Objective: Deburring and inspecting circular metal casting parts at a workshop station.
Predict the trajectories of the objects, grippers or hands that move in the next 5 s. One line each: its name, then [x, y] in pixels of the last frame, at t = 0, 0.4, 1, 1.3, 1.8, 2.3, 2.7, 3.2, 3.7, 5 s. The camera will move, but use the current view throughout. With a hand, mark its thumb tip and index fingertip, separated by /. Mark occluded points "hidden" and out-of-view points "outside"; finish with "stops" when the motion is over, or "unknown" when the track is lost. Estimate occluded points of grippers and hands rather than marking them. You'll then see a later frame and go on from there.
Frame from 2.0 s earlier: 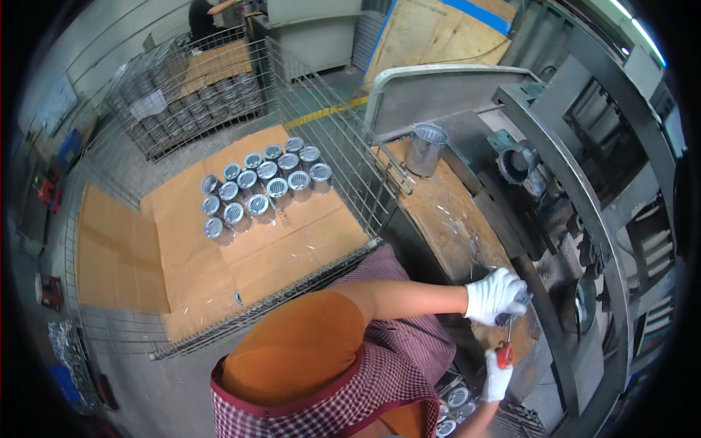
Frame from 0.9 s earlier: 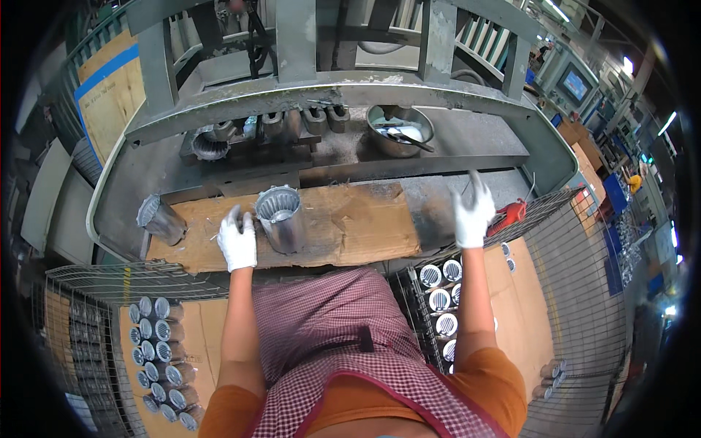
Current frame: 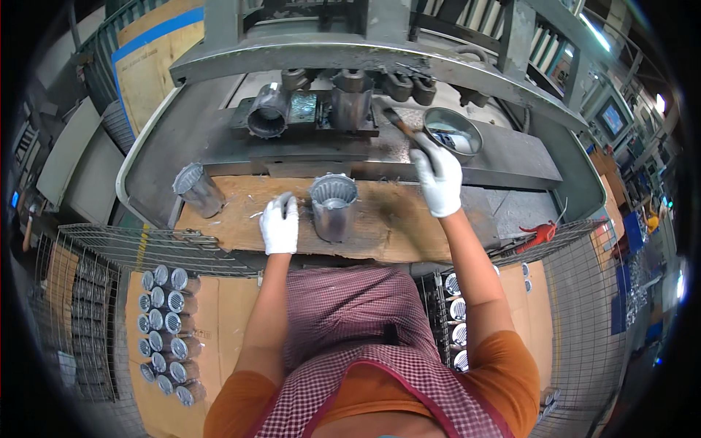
cylindrical metal casting: [333, 207] [333, 207] [333, 207] [350, 208] [412, 253] [450, 273] [516, 334] [491, 367] [502, 319] hidden
small brush: [403, 127] [428, 119] [456, 110] [457, 145] stops
left hand: [292, 201]/[287, 195] [291, 201]/[288, 197] [302, 204]/[289, 187] [354, 239]/[335, 221] [409, 297]/[394, 266] [419, 281]/[409, 223] [362, 228]/[354, 212] [357, 226]/[353, 214] [363, 232]/[358, 222] [214, 362]/[203, 367]
right hand: [415, 153]/[419, 137] [339, 78]/[348, 77] [466, 117]/[467, 114] [471, 162]/[488, 149] [447, 246]/[437, 229] [477, 277]/[450, 269] [525, 338]/[521, 340] [486, 363]/[489, 368] [519, 303]/[526, 300] [505, 230]/[519, 231]

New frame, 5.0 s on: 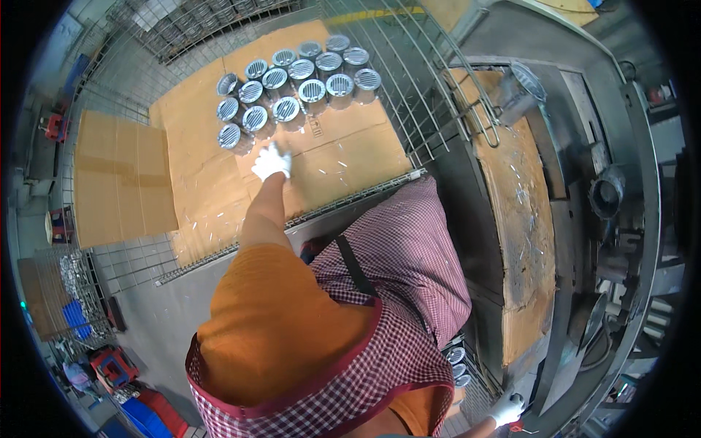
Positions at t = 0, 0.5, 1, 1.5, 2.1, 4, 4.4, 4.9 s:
cylindrical metal casting: [257, 122] [260, 126] [278, 150] [303, 156] [303, 156] [519, 154] [530, 171] [537, 176]
cylindrical metal casting: [233, 139] [232, 140] [250, 163] [268, 171] [284, 163] [543, 108] [523, 122] [528, 112]
left hand: [291, 153]/[275, 142] [268, 141]/[248, 126] [287, 174]/[273, 167] [277, 151]/[276, 132] [302, 164]/[302, 163] [534, 163]/[534, 148] [552, 119]/[562, 112] [561, 183]/[563, 181]
right hand: [514, 387]/[511, 399] [513, 393]/[513, 403] [514, 392]/[514, 403] [512, 391]/[513, 402] [509, 388]/[505, 398] [530, 381]/[522, 388] stops

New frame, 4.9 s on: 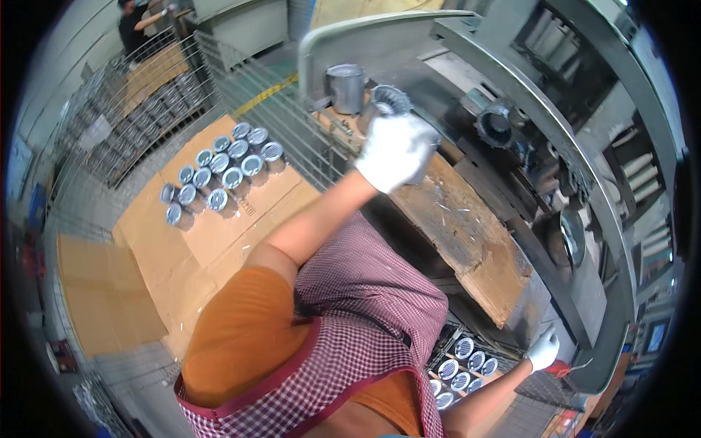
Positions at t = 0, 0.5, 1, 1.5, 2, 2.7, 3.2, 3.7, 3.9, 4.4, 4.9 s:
cylindrical metal casting: [547, 176] [547, 176] [547, 176] [547, 176] [547, 176] [547, 176] [547, 176] [547, 176] [540, 158] [492, 210] [484, 232]
cylindrical metal casting: [496, 127] [496, 127] [496, 127] [496, 127] [496, 127] [496, 127] [496, 127] [496, 127] [496, 127] [496, 127] [464, 91]
left hand: [428, 141]/[432, 139] [460, 211]/[456, 203] [459, 211]/[447, 209] [445, 201]/[443, 195] [450, 203]/[456, 188] [451, 211]/[449, 202] [444, 206]/[443, 197] [449, 209]/[447, 200] [442, 205]/[440, 198] [458, 180]/[459, 158] [478, 102]/[466, 101]
right hand: [554, 325]/[547, 338] [560, 322]/[556, 337] [545, 339]/[546, 341] [546, 327]/[538, 335] [546, 330]/[539, 341] [548, 333]/[541, 342] [545, 327]/[539, 335] [557, 187]/[561, 185] [538, 151]/[541, 156] [494, 217]/[496, 215] [499, 239]/[512, 231]

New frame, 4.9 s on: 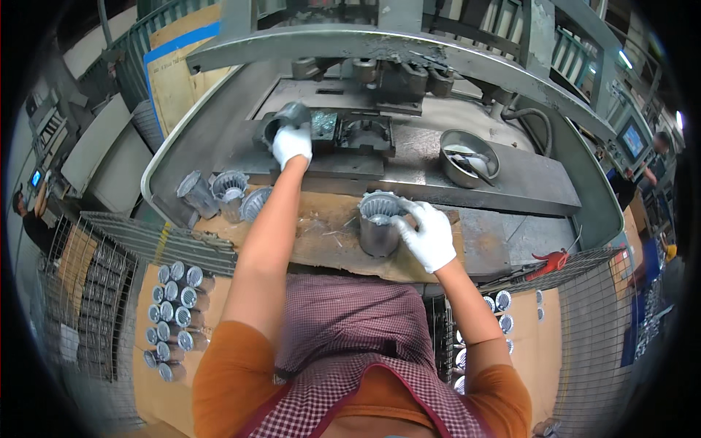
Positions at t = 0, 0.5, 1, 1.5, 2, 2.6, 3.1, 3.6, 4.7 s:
red air blow gun: [553, 262] [553, 262] [553, 262] [553, 262] [553, 262] [553, 262] [553, 261] [450, 275] [435, 277]
cylindrical metal casting: [380, 223] [383, 222] [383, 222] [383, 222] [383, 222] [383, 222] [389, 206] [414, 234] [402, 236]
cylindrical metal casting: [286, 125] [373, 121] [373, 128] stops
cylindrical metal casting: [255, 206] [255, 206] [272, 215] [283, 212] [290, 122] [296, 126] [295, 132] stops
left hand: [305, 123]/[297, 129] [379, 138]/[376, 128] [285, 159]/[266, 176] [273, 182]/[278, 185] [305, 123]/[300, 119] [325, 140]/[306, 127] [404, 217]/[384, 184] [415, 253]/[428, 229] [405, 256]/[417, 233]
right hand: [392, 221]/[400, 205] [368, 156]/[387, 152] [372, 149]/[386, 145] [456, 199]/[464, 197] [531, 237]/[528, 243] [532, 243]/[528, 245] [540, 251]/[558, 259] [431, 281]/[439, 270] [418, 286]/[426, 279]

